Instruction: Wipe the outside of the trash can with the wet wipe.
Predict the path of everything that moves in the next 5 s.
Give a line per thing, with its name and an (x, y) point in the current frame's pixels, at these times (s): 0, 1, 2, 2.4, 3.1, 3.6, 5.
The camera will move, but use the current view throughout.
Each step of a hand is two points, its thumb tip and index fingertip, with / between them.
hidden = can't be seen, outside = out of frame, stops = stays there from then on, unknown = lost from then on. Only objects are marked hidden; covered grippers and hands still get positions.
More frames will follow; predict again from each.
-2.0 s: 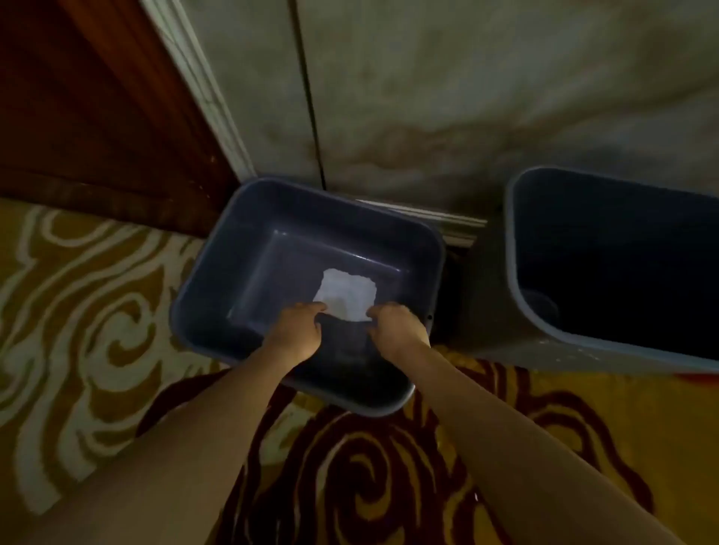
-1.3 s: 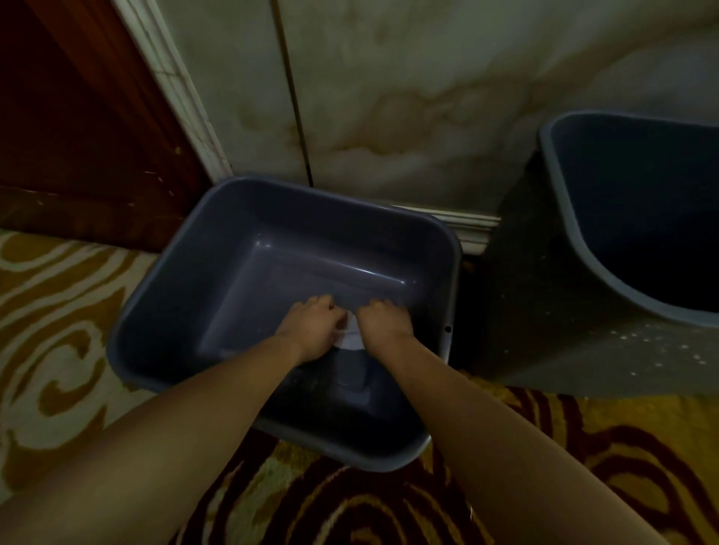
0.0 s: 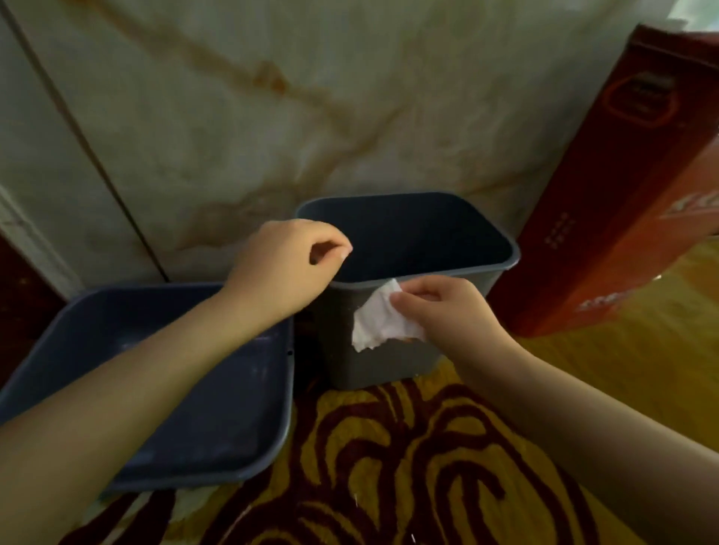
white wet wipe: (380, 318) (484, 231) (402, 262) (364, 320) (341, 336) (464, 391) (385, 329)
gray plastic trash can: (399, 281) (427, 349) (418, 381) (437, 377) (435, 377) (449, 355) (429, 311)
left hand: (344, 245)/(354, 247) (396, 239)/(396, 251) (352, 300)/(358, 306) (351, 302)/(359, 312) (349, 305)/(356, 312) (376, 302)/(383, 311) (373, 266)/(373, 285)
right hand: (389, 291)/(383, 292) (488, 218)/(488, 217) (407, 266)/(397, 266) (369, 338)/(361, 338) (338, 350)/(323, 351) (465, 421)/(457, 394) (380, 349)/(379, 337)

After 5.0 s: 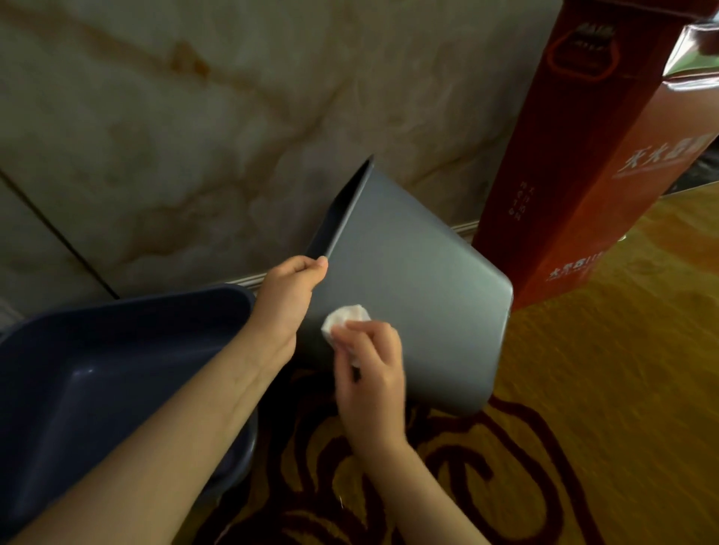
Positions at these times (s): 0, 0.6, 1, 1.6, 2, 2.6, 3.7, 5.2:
white wet wipe: (344, 323) (397, 223) (427, 191) (322, 208) (332, 207) (418, 260) (301, 262) (489, 279)
gray plastic trash can: (399, 298) (410, 294) (404, 301) (390, 329) (379, 327) (381, 352) (396, 306) (402, 326)
left hand: (325, 257)/(325, 277) (323, 262)/(332, 286) (319, 290)/(331, 307) (364, 269)/(377, 247) (346, 278)/(361, 245) (302, 205)/(337, 240) (290, 252)/(330, 255) (309, 231)/(330, 236)
right hand: (341, 345)/(338, 332) (393, 236)/(395, 230) (426, 172)/(417, 186) (335, 218)/(318, 207) (352, 217)/(335, 204) (420, 269)/(409, 261) (308, 258)/(299, 250) (493, 269)/(494, 259)

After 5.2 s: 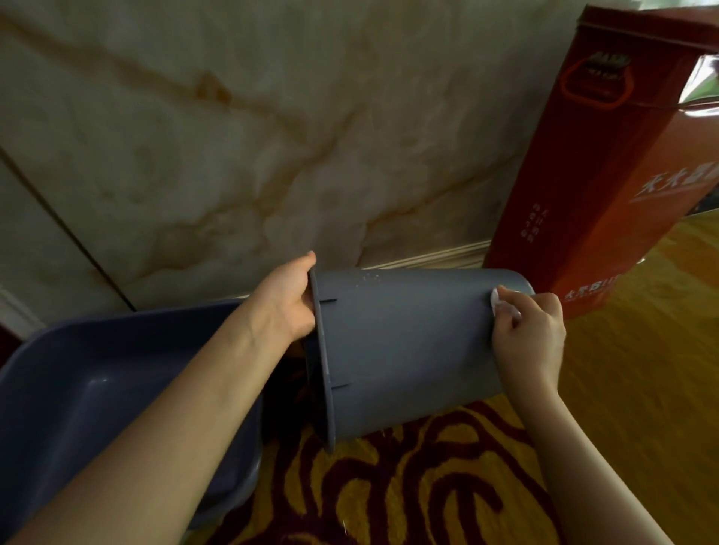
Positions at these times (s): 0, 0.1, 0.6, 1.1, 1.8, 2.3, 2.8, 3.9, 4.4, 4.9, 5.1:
white wet wipe: (500, 303) (503, 304) (379, 296) (411, 294) (340, 375) (418, 336) (431, 330) (396, 346) (457, 322) (340, 320) (342, 315)
gray plastic trash can: (410, 348) (413, 350) (416, 354) (412, 356) (412, 348) (407, 336) (409, 356) (414, 362) (412, 362) (404, 345) (403, 344)
left hand: (320, 251)/(341, 256) (325, 256)/(340, 263) (315, 273)/(347, 287) (317, 278)/(349, 288) (318, 266)/(342, 280) (323, 269)/(349, 279) (314, 319)/(356, 327) (318, 306)/(353, 310) (325, 310)/(355, 318) (323, 297)/(356, 308) (322, 297)/(359, 310)
right hand: (504, 293)/(505, 283) (508, 294)/(507, 284) (378, 296)/(375, 287) (416, 286)/(411, 283) (348, 395)/(335, 381) (416, 345)/(415, 334) (427, 341)/(425, 328) (395, 338)/(395, 340) (463, 317)/(463, 318) (344, 316)/(339, 310) (340, 316)/(337, 308)

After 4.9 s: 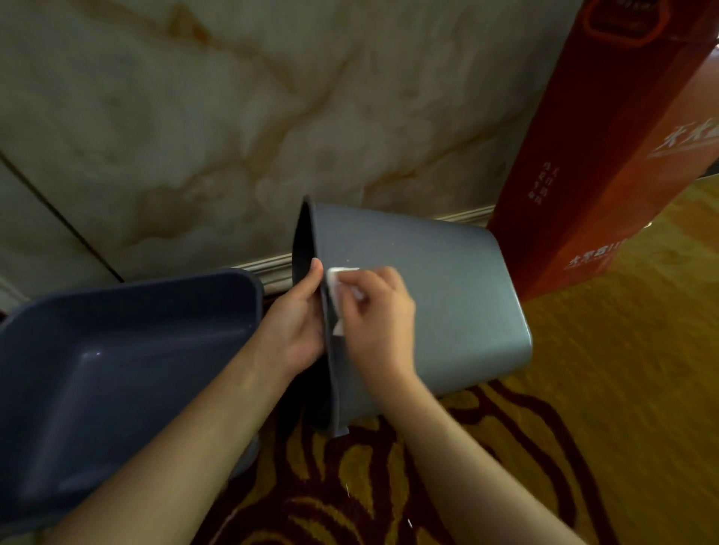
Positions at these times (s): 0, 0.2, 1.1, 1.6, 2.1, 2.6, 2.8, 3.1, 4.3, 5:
white wet wipe: (339, 287) (341, 281) (483, 311) (361, 238) (515, 281) (518, 306) (521, 313) (484, 292) (390, 232) (328, 234)
gray plastic trash can: (407, 311) (406, 311) (406, 310) (432, 312) (413, 319) (406, 329) (408, 327) (392, 298) (385, 306) (386, 307)
left hand: (321, 263)/(356, 274) (320, 263)/(359, 276) (321, 252)/(351, 259) (343, 264)/(377, 263) (332, 261)/(348, 256) (333, 219)/(351, 225) (336, 236)/(341, 218) (317, 238)/(327, 215) (289, 224)/(321, 223) (287, 226)/(322, 224)
right hand: (343, 282)/(339, 276) (339, 281)/(337, 274) (485, 318)/(482, 312) (362, 241)/(357, 234) (530, 273)/(521, 273) (526, 308)/(520, 304) (526, 316)/(523, 308) (486, 290)/(485, 283) (396, 229)/(391, 220) (346, 234)/(332, 229)

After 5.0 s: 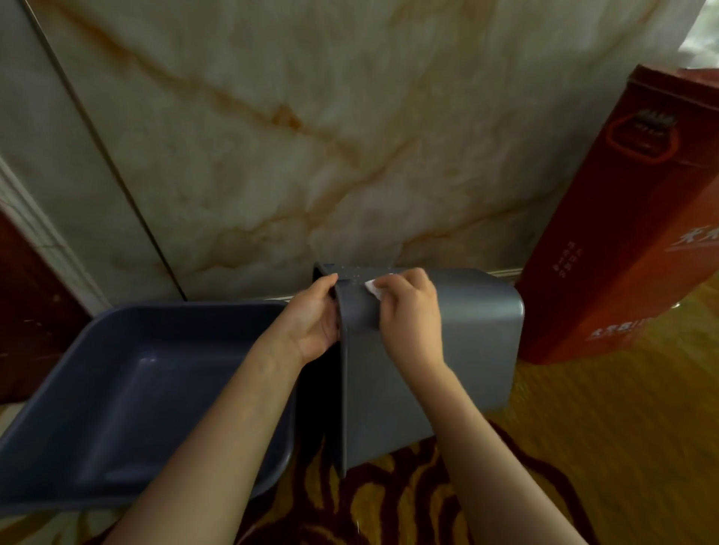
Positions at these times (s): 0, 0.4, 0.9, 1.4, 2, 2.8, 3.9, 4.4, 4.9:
white wet wipe: (374, 288) (359, 365) (353, 465) (392, 391) (357, 317) (350, 314) (452, 301) (402, 330) (386, 356)
gray plastic trash can: (416, 356) (418, 354) (418, 353) (416, 351) (430, 362) (425, 338) stops
left hand: (340, 277)/(369, 278) (339, 271)/(365, 276) (338, 263)/(362, 269) (343, 264)/(356, 266) (343, 278)/(370, 291) (334, 278)/(377, 298) (341, 282)/(373, 290) stops
right hand: (389, 290)/(378, 284) (360, 387)/(348, 367) (357, 484)/(344, 477) (396, 399)/(389, 394) (360, 321)/(352, 321) (355, 312)/(347, 304) (459, 292)/(453, 292) (403, 337)/(401, 333) (383, 374)/(379, 366)

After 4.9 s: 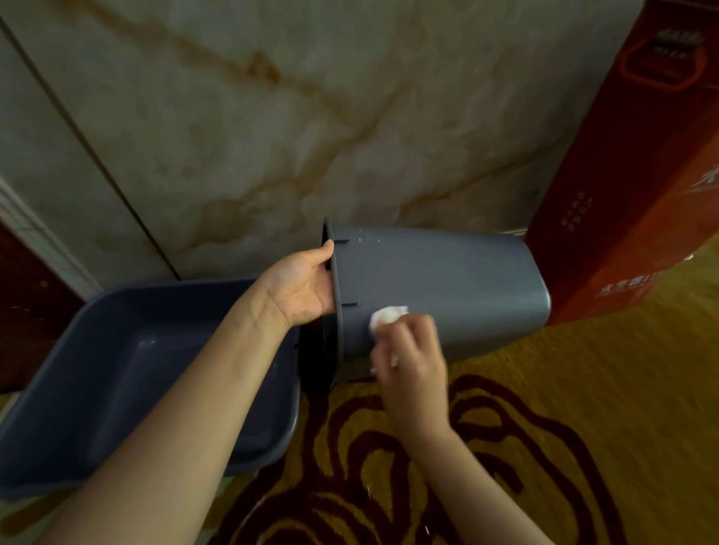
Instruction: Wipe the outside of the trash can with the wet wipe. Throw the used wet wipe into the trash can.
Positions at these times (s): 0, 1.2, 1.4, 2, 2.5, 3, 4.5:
white wet wipe: (386, 320) (395, 295) (478, 305) (400, 316) (506, 378) (454, 298) (403, 416)
gray plastic trash can: (427, 299) (424, 328) (422, 332) (433, 329) (425, 313) (428, 310) (440, 296)
left hand: (335, 244)/(365, 252) (337, 264)/(354, 261) (335, 270)/(352, 266) (355, 261)/(370, 266) (379, 259)/(383, 270) (391, 265)/(392, 269) (433, 276)/(420, 258)
right hand: (384, 338)/(380, 331) (393, 301)/(392, 297) (474, 313)/(475, 307) (400, 334)/(395, 321) (513, 371)/(516, 366) (452, 296)/(451, 293) (405, 388)/(395, 382)

